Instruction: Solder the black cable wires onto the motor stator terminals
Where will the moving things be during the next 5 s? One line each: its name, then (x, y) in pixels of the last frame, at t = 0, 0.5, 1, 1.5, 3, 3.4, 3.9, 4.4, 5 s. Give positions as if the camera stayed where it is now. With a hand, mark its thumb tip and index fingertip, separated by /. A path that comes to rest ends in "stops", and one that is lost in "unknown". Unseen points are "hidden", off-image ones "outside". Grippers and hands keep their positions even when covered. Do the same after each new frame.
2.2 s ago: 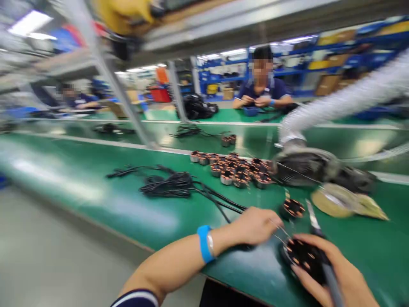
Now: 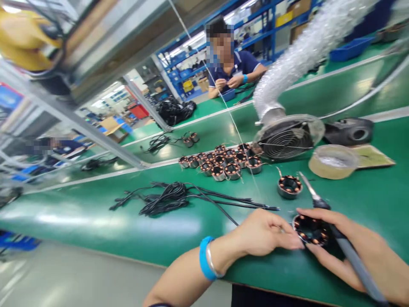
soldering iron: (342, 243) (347, 240) (352, 236) (354, 233) (320, 236) (338, 226) (342, 224) (336, 218) (329, 220)
copper-wound motor stator: (311, 230) (313, 229) (316, 227) (318, 225) (318, 225) (318, 225) (310, 221) (311, 219) (308, 224)
bundled black cable: hidden (161, 206) (150, 222) (173, 226) (175, 219) (177, 218) (178, 214) stops
left hand: (312, 243)/(303, 248) (219, 206)/(217, 209) (221, 202)/(214, 207) (268, 224)/(261, 229) (288, 212)/(288, 224) (290, 212)/(279, 220) (289, 203)/(284, 212) (287, 203)/(282, 211) (282, 205)/(276, 212)

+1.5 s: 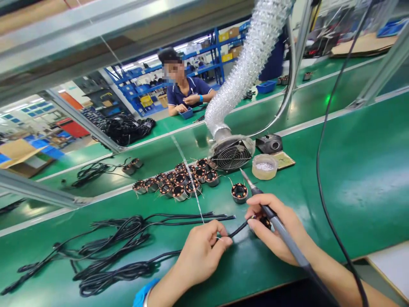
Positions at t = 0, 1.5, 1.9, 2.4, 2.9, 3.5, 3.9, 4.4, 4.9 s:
soldering iron: (276, 222) (256, 232) (267, 219) (271, 217) (268, 213) (265, 215) (312, 229) (311, 226) (309, 231)
copper-wound motor stator: (263, 222) (263, 222) (263, 222) (253, 220) (254, 219) (254, 223) (253, 218) stops
bundled black cable: (121, 275) (123, 264) (126, 262) (129, 257) (131, 256) (128, 256) (128, 261) (131, 259) (132, 258)
left hand: (228, 233)/(223, 240) (239, 218)/(242, 228) (241, 217)/(235, 227) (240, 209)/(238, 217) (239, 209)/(237, 217) (236, 212)/(233, 220) (236, 215)/(234, 224) stops
right hand: (252, 219)/(248, 204) (239, 222)/(228, 218) (247, 210)/(238, 204) (249, 207)/(245, 203) (252, 209)/(242, 198) (250, 210)/(239, 204) (281, 220)/(269, 209) (277, 219)/(268, 213) (276, 223)/(267, 218)

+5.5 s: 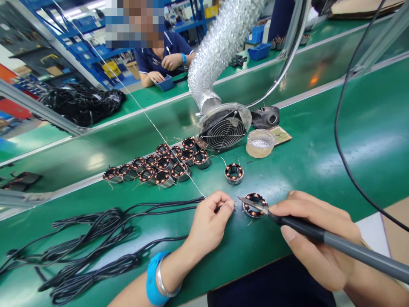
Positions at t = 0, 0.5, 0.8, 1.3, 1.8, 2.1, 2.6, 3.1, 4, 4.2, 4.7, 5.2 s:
soldering iron: (323, 236) (321, 233) (310, 226) (271, 217) (272, 214) (266, 213) (329, 231) (325, 213) (342, 248) (342, 246) (276, 220) (274, 221)
left hand: (232, 201)/(231, 211) (232, 202)/(231, 211) (233, 202)/(231, 213) (237, 204)/(233, 216) (239, 204)/(232, 214) (238, 203)/(231, 214) (238, 201)/(233, 214) (240, 202)/(233, 214) (239, 203)/(233, 215) (238, 202)/(234, 214) (236, 202)/(234, 222) (241, 209)/(239, 227)
right hand: (285, 221)/(271, 216) (285, 217)/(271, 209) (270, 204)/(259, 190) (248, 203)/(237, 203) (248, 209)/(241, 198) (250, 201)/(240, 200) (285, 218)/(270, 201) (287, 207)/(277, 201) (303, 232)/(288, 222) (301, 228)/(286, 218) (250, 207)/(244, 206) (249, 208)/(241, 210)

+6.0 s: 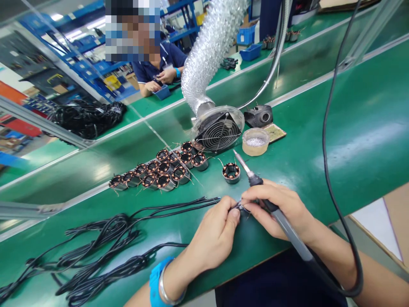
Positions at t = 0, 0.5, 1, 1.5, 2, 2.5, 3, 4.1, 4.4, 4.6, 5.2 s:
soldering iron: (276, 213) (273, 224) (273, 216) (285, 215) (276, 206) (266, 208) (308, 228) (321, 244) (326, 245) (327, 245) (319, 201)
left hand: (239, 209)/(238, 221) (239, 204)/(237, 220) (241, 202)/(234, 214) (239, 202)/(236, 215) (238, 200)/(234, 213) (238, 202)/(232, 214) (238, 203)/(234, 216) (238, 205)/(233, 222) stops
right hand: (248, 201)/(242, 200) (249, 209)/(240, 211) (249, 207)/(246, 203) (257, 204)/(252, 197) (245, 201)/(247, 189) (249, 199)/(238, 193) (266, 207)/(254, 192) (283, 230)/(268, 227) (286, 232)/(273, 227) (287, 231)/(273, 225) (284, 186)/(278, 174)

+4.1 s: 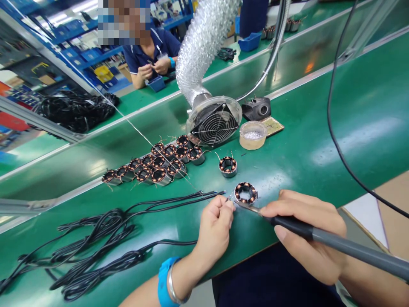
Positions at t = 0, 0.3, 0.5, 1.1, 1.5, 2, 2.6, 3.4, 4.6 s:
soldering iron: (316, 235) (321, 235) (323, 236) (316, 193) (293, 175) (261, 200) (261, 200) (253, 203) (262, 188)
copper-wound motor stator: (245, 194) (245, 194) (245, 194) (245, 194) (245, 194) (243, 196) (242, 195) (240, 200) (261, 228)
copper-wound motor stator: (228, 166) (228, 166) (228, 166) (228, 166) (228, 166) (228, 166) (228, 166) (228, 166) (246, 190)
left hand: (234, 199)/(229, 215) (232, 199)/(228, 215) (233, 199)/(229, 215) (234, 200)/(229, 215) (235, 200)/(229, 216) (235, 200)/(227, 207) (229, 197)/(228, 203) (234, 220)/(233, 200) (237, 181)/(226, 193)
right hand: (279, 222)/(265, 219) (282, 223)/(269, 219) (283, 223)/(269, 217) (281, 178)/(275, 166) (272, 164)/(264, 154) (244, 195)/(236, 189) (239, 195)/(234, 189) (242, 191)/(230, 190) (246, 202)/(240, 176)

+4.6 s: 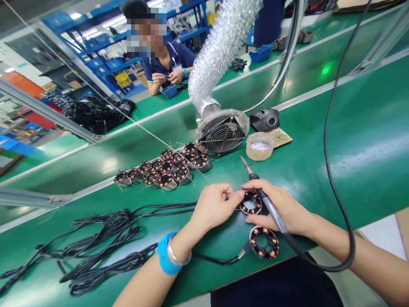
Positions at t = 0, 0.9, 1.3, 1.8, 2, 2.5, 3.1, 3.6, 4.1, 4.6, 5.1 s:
soldering iron: (267, 202) (267, 202) (268, 201) (270, 200) (271, 201) (273, 203) (259, 206) (263, 207) (248, 213) (257, 205) (267, 205)
copper-wound motor stator: (251, 203) (252, 203) (250, 201) (248, 206) (247, 206) (241, 209) (241, 209) (241, 209) (241, 209) (236, 206) (240, 203)
bundled black cable: (102, 258) (102, 258) (102, 258) (83, 264) (86, 265) (76, 282) (72, 273) (76, 266) (87, 262) (89, 260) (103, 254)
left hand: (242, 192)/(230, 203) (238, 193)/(231, 201) (247, 215)/(238, 223) (216, 219)/(217, 216) (198, 213)/(199, 212) (213, 222)/(208, 227) (228, 202)/(232, 220) (228, 197)/(229, 207) (228, 201)/(228, 208) (227, 202)/(223, 210) (225, 196)/(223, 202)

